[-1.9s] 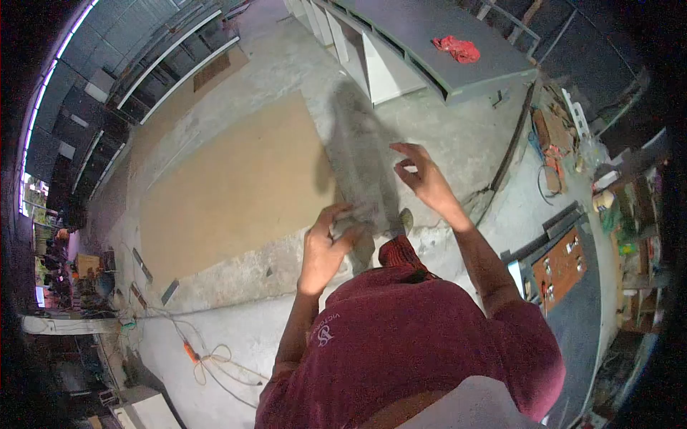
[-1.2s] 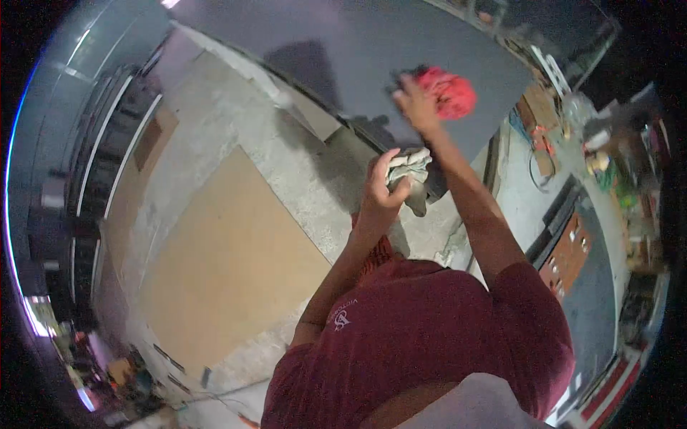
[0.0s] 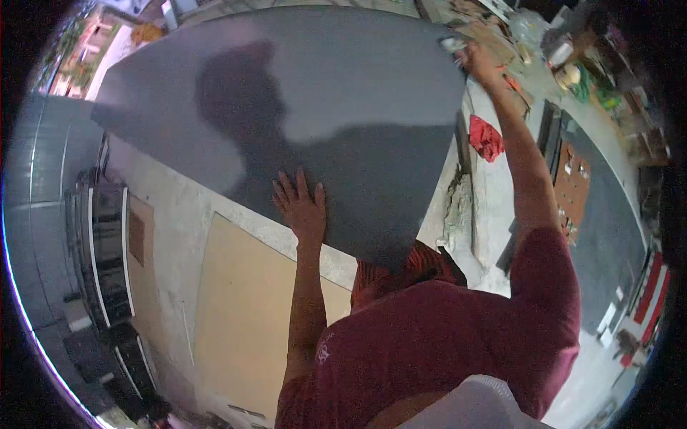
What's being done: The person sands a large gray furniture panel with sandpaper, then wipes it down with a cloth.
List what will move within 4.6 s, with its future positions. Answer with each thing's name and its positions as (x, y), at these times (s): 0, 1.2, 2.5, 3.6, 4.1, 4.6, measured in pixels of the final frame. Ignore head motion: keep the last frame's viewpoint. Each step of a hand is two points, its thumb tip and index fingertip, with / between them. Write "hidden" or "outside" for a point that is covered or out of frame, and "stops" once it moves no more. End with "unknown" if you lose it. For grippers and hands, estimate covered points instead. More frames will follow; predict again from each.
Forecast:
gray-white wiping rag: (455, 47) (343, 160) (209, 116) (167, 117) (240, 115) (156, 98)
left hand: (319, 185)/(298, 171) (307, 137)/(288, 131) (193, 105)/(182, 97) (151, 82)/(148, 79) (145, 94)/(143, 89) (145, 94)/(142, 90)
right hand: (462, 49)/(463, 44) (357, 160)/(341, 148) (214, 121)/(208, 109) (169, 127)/(170, 117) (239, 121)/(246, 113) (156, 103)/(157, 92)

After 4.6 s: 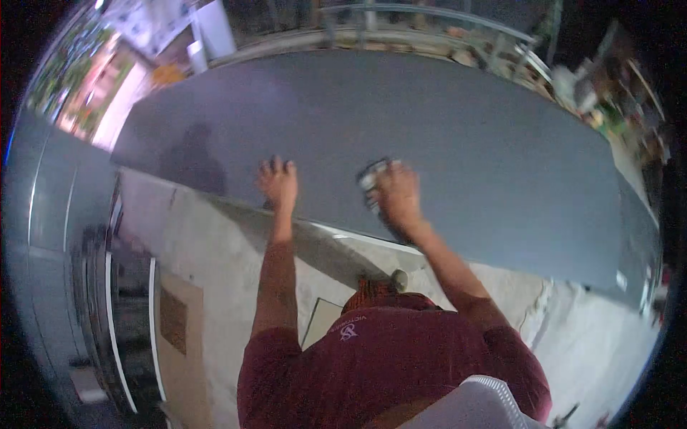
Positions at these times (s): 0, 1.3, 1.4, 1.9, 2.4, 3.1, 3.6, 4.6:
gray-white wiping rag: (374, 184) (357, 185) (370, 182) (248, 136) (304, 130) (281, 84) (466, 94) (482, 92)
left hand: (290, 165)/(276, 156) (201, 154)/(196, 147) stops
right hand: (375, 195)/(379, 173) (356, 193)/(366, 183) (369, 184)/(381, 181) (251, 142)/(256, 128) (310, 135)/(312, 121) (285, 88)/(285, 78) (463, 91)/(474, 90) (480, 92)/(491, 93)

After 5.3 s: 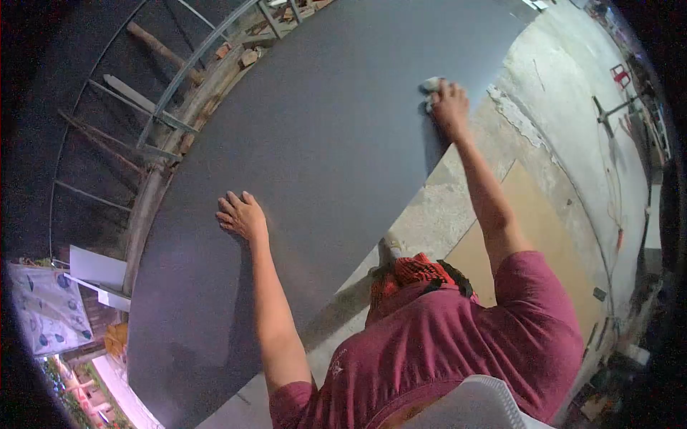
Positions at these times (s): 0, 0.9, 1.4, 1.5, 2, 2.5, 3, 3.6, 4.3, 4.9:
gray-white wiping rag: (433, 92) (490, 40) (424, 63) (437, 34) (388, 68) (457, 1) (364, 59) outside (325, 21) (336, 11)
left hand: (245, 194)/(227, 193) (365, 118)/(341, 114) (388, 77)/(370, 69) (386, 74)/(367, 66) (379, 73)/(362, 68) (354, 78)/(334, 82) (340, 87)/(319, 94) (335, 89)/(316, 100) (331, 77)/(312, 86) (330, 77)/(311, 85)
right hand: (435, 93)/(441, 81) (488, 41)/(491, 34) (433, 67)/(422, 55) (446, 33)/(442, 25) (400, 70)/(387, 59) (461, 3)/outside (372, 60)/(358, 52) outside (334, 17)/(327, 13) (342, 7)/(339, 6)

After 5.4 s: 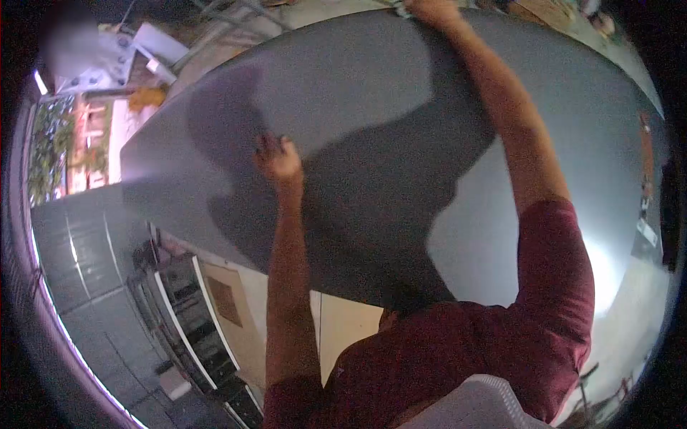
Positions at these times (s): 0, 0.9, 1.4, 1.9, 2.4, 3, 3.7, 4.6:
gray-white wiping rag: (404, 9) (631, 142) (586, 304) (552, 291) (303, 271) (228, 212) (257, 228) (216, 195)
left hand: (286, 141)/(272, 134) (303, 146)/(287, 139) (311, 169)/(292, 159) (334, 229)/(313, 212) (260, 257)/(244, 249) (216, 239)/(201, 237) (185, 216)/(179, 206) (174, 205)/(169, 198)
right hand: (418, 17)/(419, 10) (632, 149)/(641, 144) (584, 302)/(594, 290) (546, 300)/(563, 296) (312, 275)/(297, 264) (235, 215)/(224, 205) (265, 239)/(256, 231) (221, 205)/(216, 195)

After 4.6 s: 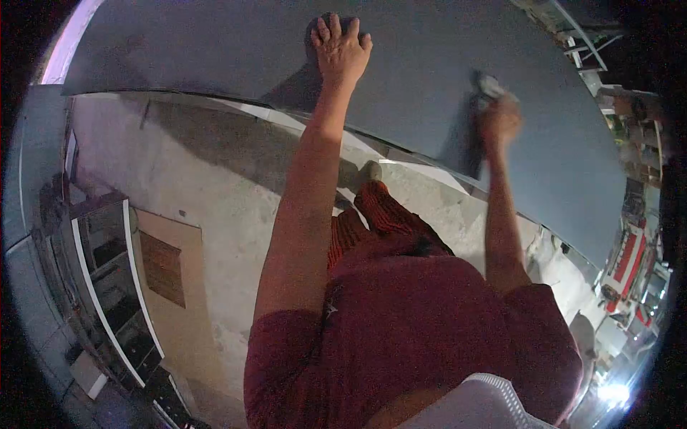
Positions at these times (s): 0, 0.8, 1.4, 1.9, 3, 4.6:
gray-white wiping rag: (489, 91) (491, 51) (555, 77) outside (545, 177) (501, 201)
left hand: (366, 35)/(355, 17) (365, 24)/(350, 7) (364, 16)/outside (369, 3)/outside (548, 78)/(538, 51) (521, 133)/(528, 116)
right hand: (485, 108)/(499, 94) (492, 67)/(500, 55) (550, 82)/(565, 83) (473, 4)/(477, 1) (539, 189)/(554, 174) (498, 214)/(517, 208)

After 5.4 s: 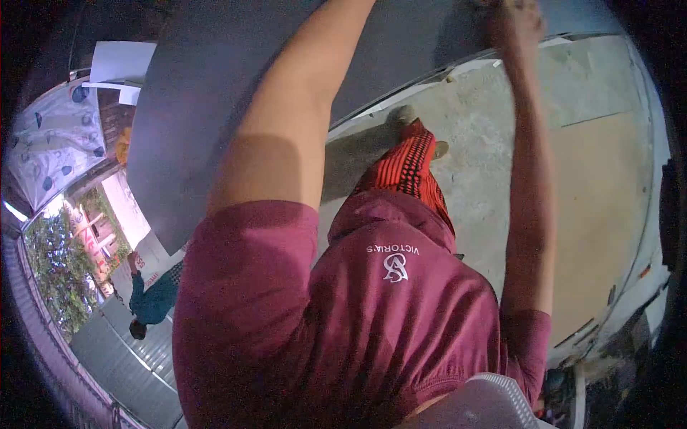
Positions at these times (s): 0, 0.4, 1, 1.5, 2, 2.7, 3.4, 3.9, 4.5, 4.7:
gray-white wiping rag: hidden hidden (279, 99) (259, 17) outside outside outside outside hidden hidden

